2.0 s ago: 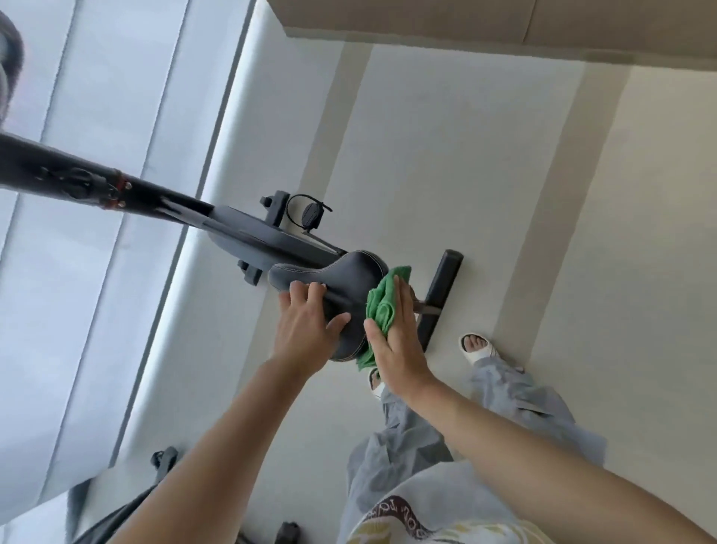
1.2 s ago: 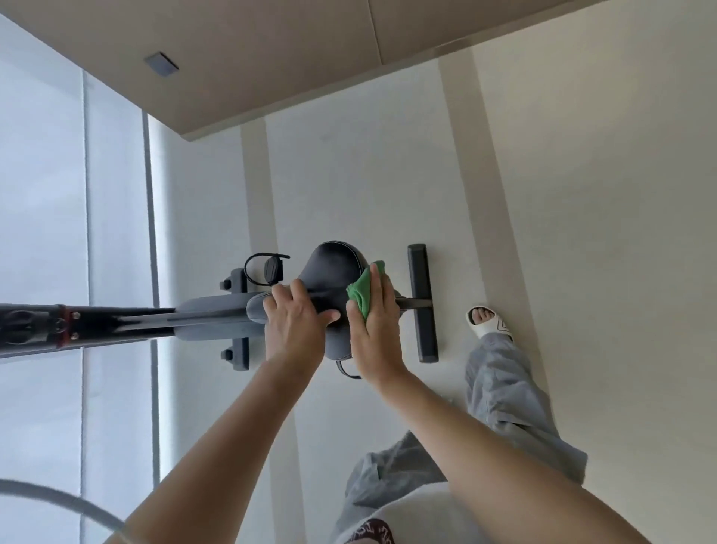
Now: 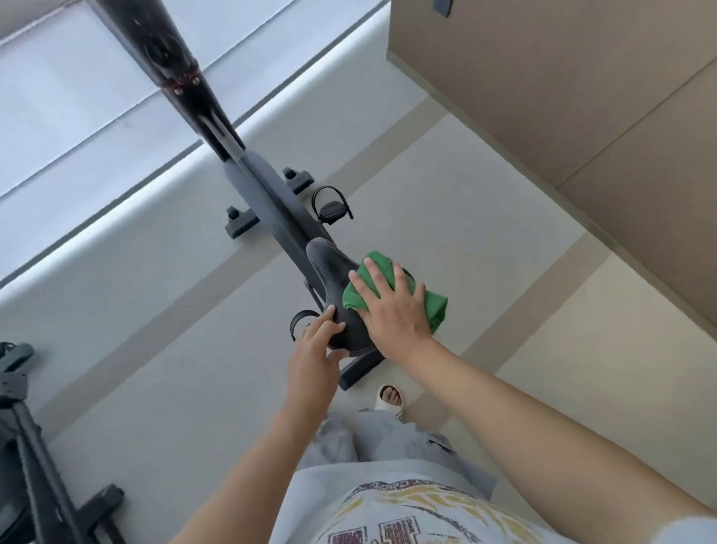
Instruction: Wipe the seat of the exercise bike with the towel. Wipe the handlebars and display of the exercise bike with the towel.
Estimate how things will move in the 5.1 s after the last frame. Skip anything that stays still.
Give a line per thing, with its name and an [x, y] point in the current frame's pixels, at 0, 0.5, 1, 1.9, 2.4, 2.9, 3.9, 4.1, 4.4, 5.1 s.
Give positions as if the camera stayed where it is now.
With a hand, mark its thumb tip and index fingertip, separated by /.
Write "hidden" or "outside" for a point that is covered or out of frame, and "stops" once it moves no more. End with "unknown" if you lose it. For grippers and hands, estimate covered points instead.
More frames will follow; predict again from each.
green towel: [390, 289] [365, 280] [350, 279] [201, 277] outside outside outside outside outside outside
left hand: [340, 354]/[342, 329] [336, 361]/[342, 335] [276, 377]/[298, 367] [89, 300]/[96, 278] outside outside outside outside outside outside
right hand: [362, 307]/[360, 275] [338, 300]/[332, 273] [326, 292]/[316, 272] [162, 230]/[170, 205] outside outside outside outside outside outside

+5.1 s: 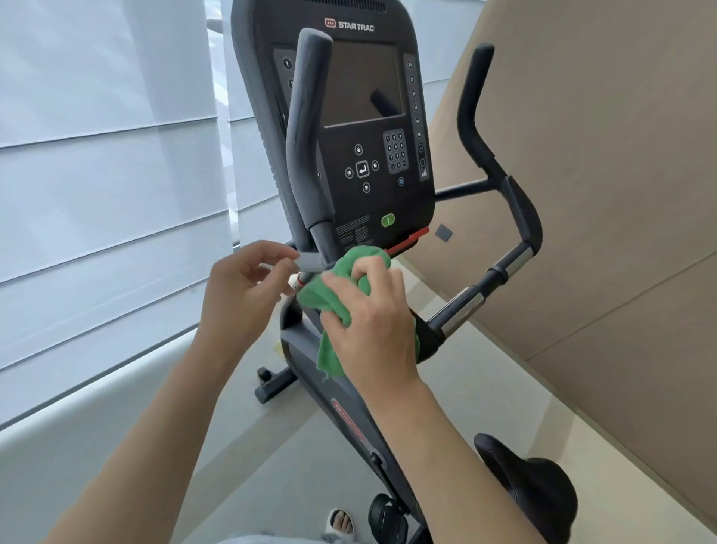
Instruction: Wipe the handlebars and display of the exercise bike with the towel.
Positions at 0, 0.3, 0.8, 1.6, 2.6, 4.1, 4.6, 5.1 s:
green towel: [345, 297] [404, 387] [373, 313] [405, 304] [384, 354] [381, 232] [346, 121] [290, 98]
left hand: [289, 264]/[299, 260] [340, 309]/[355, 300] [340, 316]/[344, 316] [340, 316]/[364, 316] [327, 317]/[331, 318] [321, 260]/[330, 270] [295, 188]/[306, 188] [288, 151]/[292, 145]
right hand: [330, 307]/[331, 279] [397, 395]/[391, 373] [367, 293]/[365, 262] [402, 300]/[402, 269] [377, 364]/[380, 322] [401, 233]/[368, 185] [374, 126]/[336, 54] [260, 64]/[282, 48]

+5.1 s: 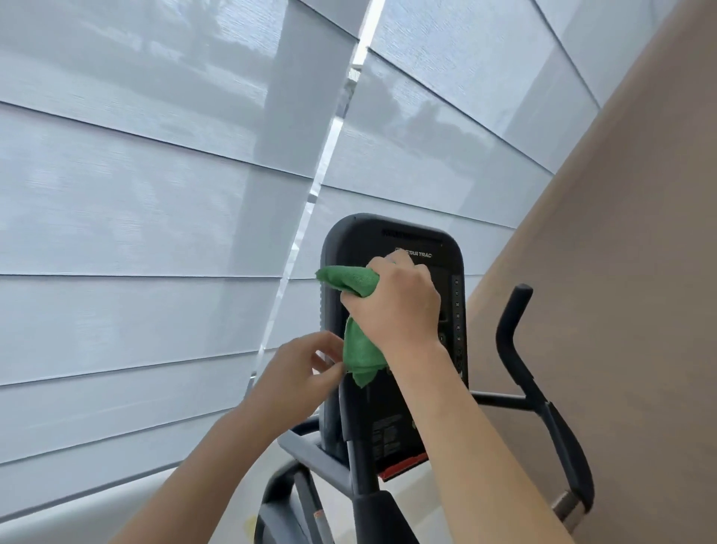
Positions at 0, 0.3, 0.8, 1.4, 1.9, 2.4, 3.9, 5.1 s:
green towel: [360, 317] [383, 310] [374, 314] [356, 306] [358, 298] [340, 380] [422, 526] [347, 410]
left hand: [347, 362]/[353, 360] [349, 386]/[350, 367] [352, 381]/[337, 376] [352, 381]/[335, 378] [343, 390]/[331, 390] [295, 370]/[286, 375] [351, 410]/[355, 403] [342, 402]/[340, 395]
right hand: [344, 290]/[364, 281] [360, 276]/[380, 289] [348, 282]/[370, 283] [362, 301]/[367, 277] [356, 268]/[361, 274] [350, 403]/[324, 359] [422, 533]/[395, 484] [351, 422]/[348, 374]

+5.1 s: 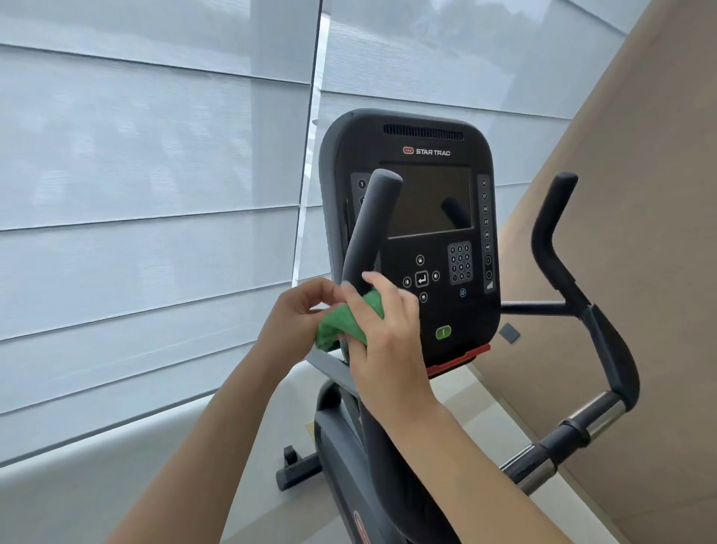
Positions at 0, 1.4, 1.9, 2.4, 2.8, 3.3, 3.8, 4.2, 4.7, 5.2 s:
green towel: [350, 320] [392, 411] [372, 333] [377, 367] [373, 337] [370, 164] [377, 196] [354, 217] [370, 194] [377, 262]
left hand: [346, 313]/[343, 307] [335, 295]/[344, 293] [347, 309]/[335, 296] [347, 308]/[330, 299] [341, 298]/[333, 295] [325, 269]/[325, 265] [341, 265]/[342, 261] [306, 256]/[302, 253] [310, 256]/[308, 252] [265, 254]/[261, 250]
right hand: [355, 331]/[347, 284] [393, 426]/[374, 406] [377, 334]/[372, 300] [381, 405]/[368, 365] [368, 345]/[366, 339] [357, 182]/[364, 165] [362, 150]/[368, 163] [338, 230]/[329, 204] [331, 187]/[362, 198] [321, 288]/[331, 298]

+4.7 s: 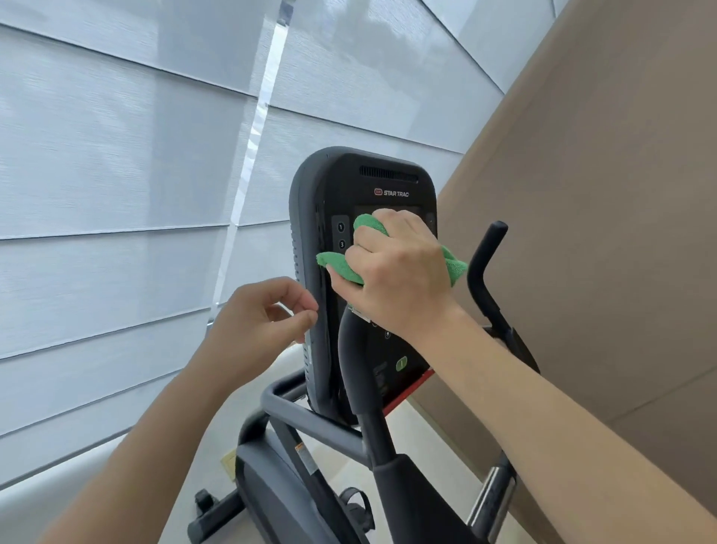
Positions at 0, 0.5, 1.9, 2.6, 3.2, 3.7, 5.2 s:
green towel: [381, 256] [376, 319] [434, 512] [508, 504] [527, 428] [527, 458] [522, 499]
left hand: [309, 317]/[312, 315] [264, 322]/[265, 321] [430, 402]/[438, 401] [473, 471]/[466, 487] [479, 491]/[470, 535] [482, 487]/[480, 537] [476, 486]/[476, 537]
right hand: [341, 247]/[367, 257] [314, 348]/[327, 359] [415, 536]/[415, 522] [483, 532]/[470, 503] [526, 418]/[513, 419] [499, 462]/[498, 477] [500, 516]/[480, 458]

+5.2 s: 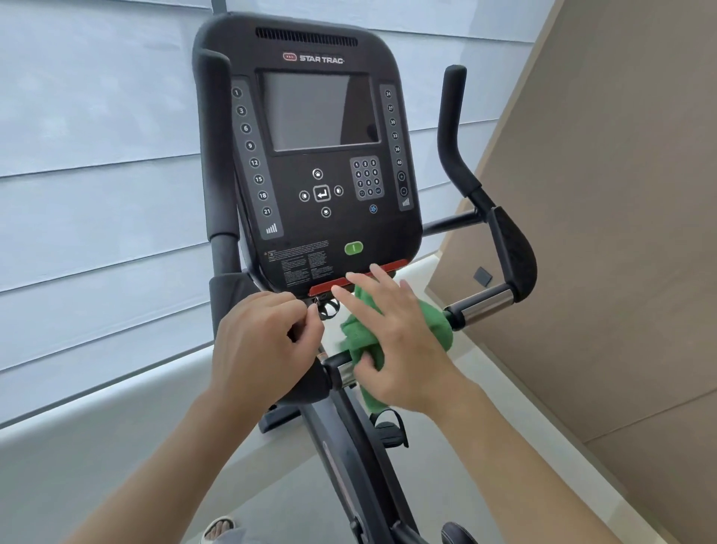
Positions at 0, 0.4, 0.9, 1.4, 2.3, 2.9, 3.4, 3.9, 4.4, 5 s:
green towel: [390, 339] [398, 340] [383, 354] [378, 356] [382, 356] [439, 323] [436, 324] [470, 306] [447, 319] [404, 343]
left hand: [307, 304]/[283, 339] [309, 306]/[287, 340] [308, 306]/[286, 338] [310, 303]/[285, 338] [313, 302]/[293, 336] [331, 313]/[308, 347] [384, 358]/[363, 349] [393, 358]/[360, 349] [391, 360]/[357, 352] [361, 322]/[361, 316]
right hand: [363, 353]/[336, 290] [403, 384]/[377, 316] [381, 288]/[382, 304] [361, 397]/[356, 345] [348, 379]/[329, 342] [425, 334]/[431, 324] [423, 309]/[428, 315] [472, 314]/[477, 306] [442, 331]/[437, 323] [345, 353]/[342, 349]

